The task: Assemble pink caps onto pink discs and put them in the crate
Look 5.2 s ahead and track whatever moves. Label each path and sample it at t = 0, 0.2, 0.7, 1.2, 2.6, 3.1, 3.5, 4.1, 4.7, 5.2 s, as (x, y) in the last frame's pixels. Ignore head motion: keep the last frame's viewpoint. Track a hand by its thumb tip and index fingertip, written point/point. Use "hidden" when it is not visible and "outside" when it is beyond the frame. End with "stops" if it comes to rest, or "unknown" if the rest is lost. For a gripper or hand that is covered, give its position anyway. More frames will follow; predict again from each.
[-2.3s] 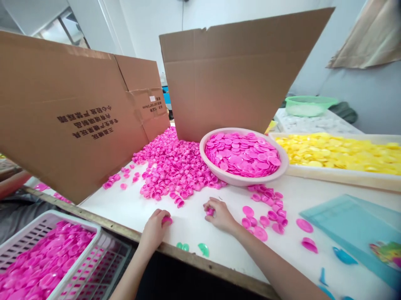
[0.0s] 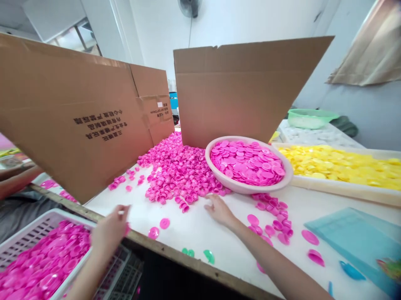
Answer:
pink disc: (165, 223) (165, 223) (176, 220) (214, 218) (220, 223) (197, 227) hidden hidden hidden hidden
pink cap: hidden hidden hidden (216, 214) (221, 221) (198, 225) hidden hidden hidden hidden
pink disc: (154, 233) (154, 233) (154, 233) (154, 233) (154, 233) (154, 233) (154, 233) (155, 230) (216, 219) (216, 223)
pink cap: hidden hidden hidden hidden hidden hidden (227, 200) (215, 223) (221, 214) (217, 219)
left hand: (129, 211)/(126, 213) (102, 226)/(97, 220) (177, 220)/(177, 221) (212, 208)/(212, 211) (220, 201)/(217, 203) (211, 207)/(209, 213) unknown
right hand: (207, 208)/(205, 199) (215, 195)/(215, 187) (215, 212)/(213, 214) (216, 210)/(213, 207) (220, 217)/(221, 217) (217, 216)/(217, 214) (226, 202)/(223, 196) (215, 220)/(214, 214) (221, 212)/(220, 209) (216, 218)/(219, 217)

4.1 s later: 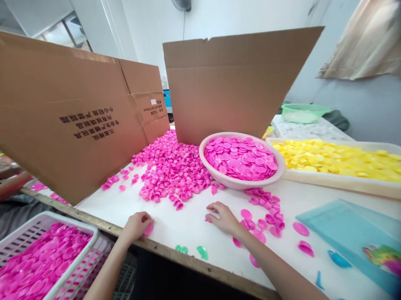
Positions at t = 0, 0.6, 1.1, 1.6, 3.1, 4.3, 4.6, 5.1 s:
pink disc: (148, 228) (209, 215) (209, 218) (209, 224) (87, 262) hidden hidden hidden
pink cap: (208, 218) (214, 209) (210, 215) (209, 222) (81, 263) hidden hidden hidden
left hand: (153, 219)/(151, 223) (211, 210)/(208, 206) (210, 213)/(208, 214) (211, 202)/(207, 210) (83, 239)/(85, 246) outside outside outside
right hand: (208, 216)/(207, 210) (213, 207)/(213, 205) (209, 213)/(212, 213) (208, 219)/(212, 216) unknown

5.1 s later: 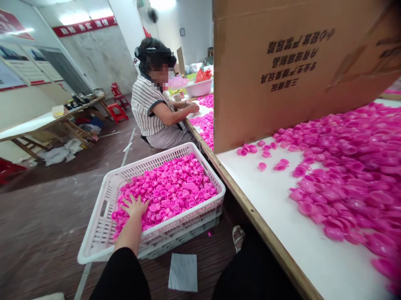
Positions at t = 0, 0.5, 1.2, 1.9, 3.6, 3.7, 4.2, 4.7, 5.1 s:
left hand: (148, 199)/(138, 196) (217, 200)/(215, 186) outside outside unknown

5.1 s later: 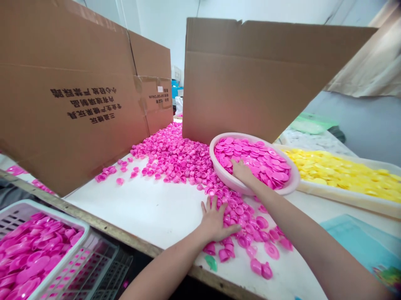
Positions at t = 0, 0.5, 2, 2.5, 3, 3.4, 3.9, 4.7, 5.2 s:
bunch of pink caps: (239, 227) (249, 232) (248, 231) (264, 225) stops
handful of pink discs: (237, 167) (244, 161) (183, 208) stops
pink disc: hidden hidden hidden hidden hidden (204, 212) (202, 213) (216, 228) (219, 235)
left hand: (240, 227)/(227, 202) (252, 245)/(239, 209) unknown
right hand: (232, 172)/(232, 159) (240, 163)/(236, 154) (214, 242)/(205, 233) (233, 216)/(227, 208) (227, 228)/(219, 222) (220, 233)/(214, 222) (222, 222)/(216, 212) (217, 223)/(218, 227) (218, 231)/(218, 229)

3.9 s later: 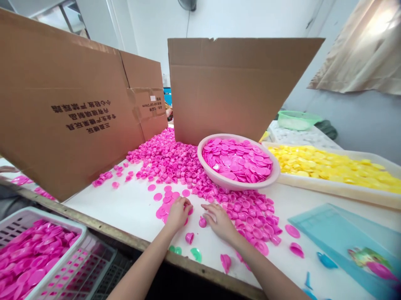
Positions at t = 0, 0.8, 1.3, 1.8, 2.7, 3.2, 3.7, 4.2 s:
pink disc: (189, 208) (202, 222) (204, 227) (205, 228) (205, 231) (120, 227) hidden hidden
pink cap: (203, 222) (204, 221) (205, 226) (205, 226) (205, 234) (121, 230) hidden hidden
pink disc: hidden hidden hidden hidden hidden hidden (182, 217) (189, 212)
pink cap: hidden hidden hidden hidden hidden hidden (212, 214) (203, 222)
left hand: (191, 205)/(191, 206) (202, 213)/(201, 216) (207, 201)/(206, 199) (204, 201)/(204, 197) (206, 243)/(201, 222) (129, 232)/(122, 224) (182, 218)/(181, 213) (192, 209)/(194, 210)
right hand: (205, 215)/(200, 206) (203, 217)/(204, 220) (203, 224)/(204, 223) (202, 224)/(204, 222) (219, 204)/(213, 203) (214, 215)/(214, 211) (213, 215)/(206, 208) (208, 215)/(203, 207)

